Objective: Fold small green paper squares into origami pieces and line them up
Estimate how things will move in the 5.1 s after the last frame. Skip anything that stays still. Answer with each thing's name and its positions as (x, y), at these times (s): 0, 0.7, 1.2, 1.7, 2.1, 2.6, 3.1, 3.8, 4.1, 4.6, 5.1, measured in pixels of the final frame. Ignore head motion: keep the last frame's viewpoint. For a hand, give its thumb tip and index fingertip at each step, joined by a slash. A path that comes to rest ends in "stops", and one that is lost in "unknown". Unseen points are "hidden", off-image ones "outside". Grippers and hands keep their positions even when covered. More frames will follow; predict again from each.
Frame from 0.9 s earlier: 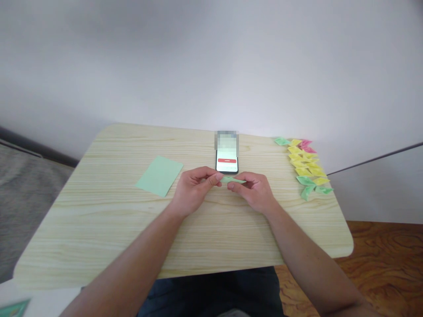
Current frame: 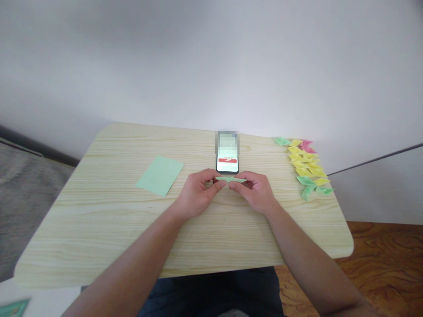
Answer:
green origami piece: (230, 179) (231, 180) (229, 175) (228, 175) (228, 172) (229, 183) (228, 185) stops
left hand: (226, 183)/(225, 183) (224, 180)/(223, 183) (220, 175)/(219, 177) (222, 179)/(221, 176) (220, 176)/(218, 176) (224, 184)/(224, 186) (223, 187)/(223, 188) (224, 189)/(226, 190) stops
right hand: (230, 185)/(229, 182) (231, 184)/(231, 183) (234, 181)/(235, 182) (234, 181)/(235, 182) (238, 178)/(239, 168) (237, 182)/(235, 182) (237, 186)/(234, 185) (236, 189)/(234, 187) stops

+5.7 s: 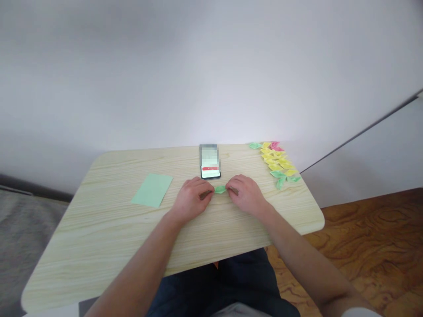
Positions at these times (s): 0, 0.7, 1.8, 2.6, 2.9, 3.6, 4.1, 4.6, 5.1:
green origami piece: (220, 189) (255, 154) (256, 152) (252, 154) stops
stack of green paper squares: (152, 190) (152, 190) (154, 190) (152, 188) (151, 195) (160, 190) (135, 252) (166, 220) (136, 257)
left hand: (211, 192)/(215, 194) (204, 196)/(207, 190) (157, 192)/(149, 186) (159, 193)/(143, 175) (153, 195)/(139, 193) (152, 193)/(151, 194) (162, 246)/(160, 235) (178, 251)/(171, 255) (158, 237)/(155, 233)
right hand: (231, 190)/(227, 191) (261, 157)/(258, 157) (261, 148)/(257, 148) (164, 192)/(172, 179) (166, 191)/(168, 186) (173, 185)/(186, 176) (162, 225)/(179, 221) (182, 204)/(181, 187) (189, 224)/(168, 223)

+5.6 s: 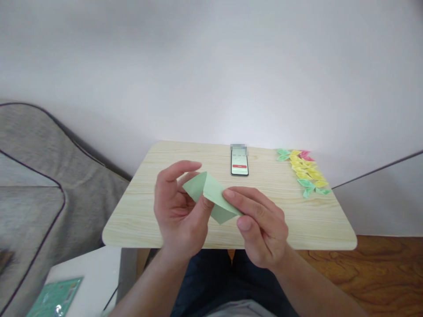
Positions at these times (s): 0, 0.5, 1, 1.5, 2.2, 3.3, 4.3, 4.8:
stack of green paper squares: (211, 195) (211, 192) (220, 207) (218, 216) (219, 214) (213, 201) (211, 183) (196, 176)
single green paper square: hidden hidden hidden hidden hidden (237, 189) (229, 187) (224, 196)
left hand: (220, 191)/(200, 171) (235, 210)/(222, 193) (237, 215)/(223, 209) (229, 216)/(220, 208) (233, 208)/(219, 201) (233, 210)/(223, 202) (207, 183)/(205, 190) (177, 167)/(175, 172)
right hand: (237, 222)/(228, 194) (232, 215)/(235, 195) (234, 231)/(238, 211) (231, 240)/(236, 218) (241, 221)/(237, 211) (240, 212)/(235, 205) (236, 188)/(236, 194) (233, 190)/(234, 197)

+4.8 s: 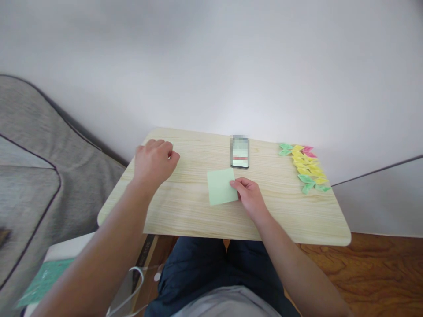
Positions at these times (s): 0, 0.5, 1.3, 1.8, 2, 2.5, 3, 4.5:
stack of green paper squares: (194, 165) (185, 160) (174, 165) stops
single green paper square: (222, 187) (224, 187) (237, 205) (236, 203) stops
left hand: (175, 155)/(172, 160) (189, 163)/(183, 167) (229, 214)/(233, 216) (230, 209)/(231, 194) (229, 207)/(230, 191) (228, 205)/(229, 191) (229, 204)/(228, 191) (230, 205)/(230, 197)
right hand: (231, 182)/(232, 188) (233, 183)/(233, 189) (246, 218)/(241, 215) (247, 206)/(248, 208) (247, 205)/(247, 205) (246, 202)/(246, 203) (245, 201)/(245, 202) (244, 201)/(244, 197)

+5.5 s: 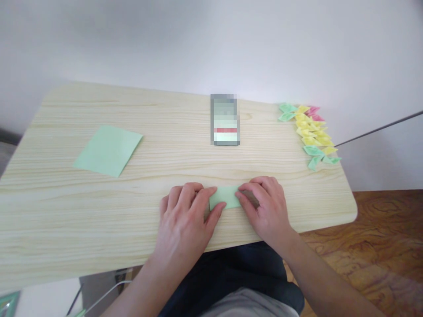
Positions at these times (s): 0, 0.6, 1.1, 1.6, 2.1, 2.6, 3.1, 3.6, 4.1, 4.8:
single green paper square: (225, 197) (229, 198) (229, 199) (229, 198) (229, 198) (229, 198) (227, 198) (230, 205) (240, 164) (235, 158)
left hand: (218, 204)/(215, 191) (213, 207)/(216, 192) (227, 207)/(219, 193) (217, 207)/(218, 191) (217, 211)/(216, 190) (214, 208)/(216, 190) (216, 210)/(215, 190) (218, 212)/(224, 205) (233, 162)/(229, 160) (221, 150)/(223, 148)
right hand: (241, 194)/(241, 191) (240, 204)/(242, 191) (245, 205)/(243, 192) (247, 204)/(244, 191) (250, 208)/(243, 195) (257, 205)/(243, 196) (251, 205)/(241, 198) (250, 212)/(242, 209) (245, 163)/(247, 163) (240, 154)/(237, 150)

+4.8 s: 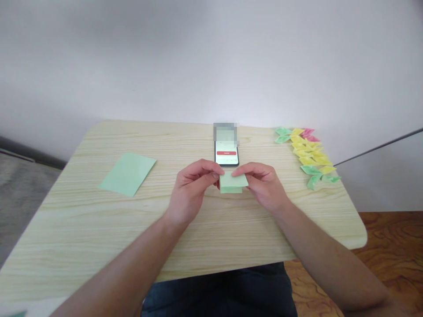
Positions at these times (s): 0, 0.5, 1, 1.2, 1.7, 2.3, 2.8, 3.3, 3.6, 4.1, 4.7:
single green paper square: (232, 180) (233, 174) (234, 176) (234, 177) (234, 183) (233, 185) (233, 185) (237, 185) (236, 186) (232, 186) (237, 187)
left hand: (220, 174)/(221, 172) (226, 174)/(225, 176) (231, 182)/(228, 176) (228, 180)/(228, 176) (228, 180)/(227, 183) (226, 179)/(226, 179) (225, 179)/(226, 179) (228, 184)/(229, 179) (228, 183)/(229, 184) (224, 179)/(226, 184) (227, 185)/(230, 185)
right hand: (237, 177)/(234, 173) (245, 173)/(237, 172) (238, 173)/(236, 171) (239, 173)/(237, 173) (239, 174)/(237, 175) (239, 176)/(236, 174) (239, 175)/(235, 173) (240, 173)/(236, 172) (239, 172)/(235, 175) (238, 177)/(236, 179) (240, 173)/(237, 179)

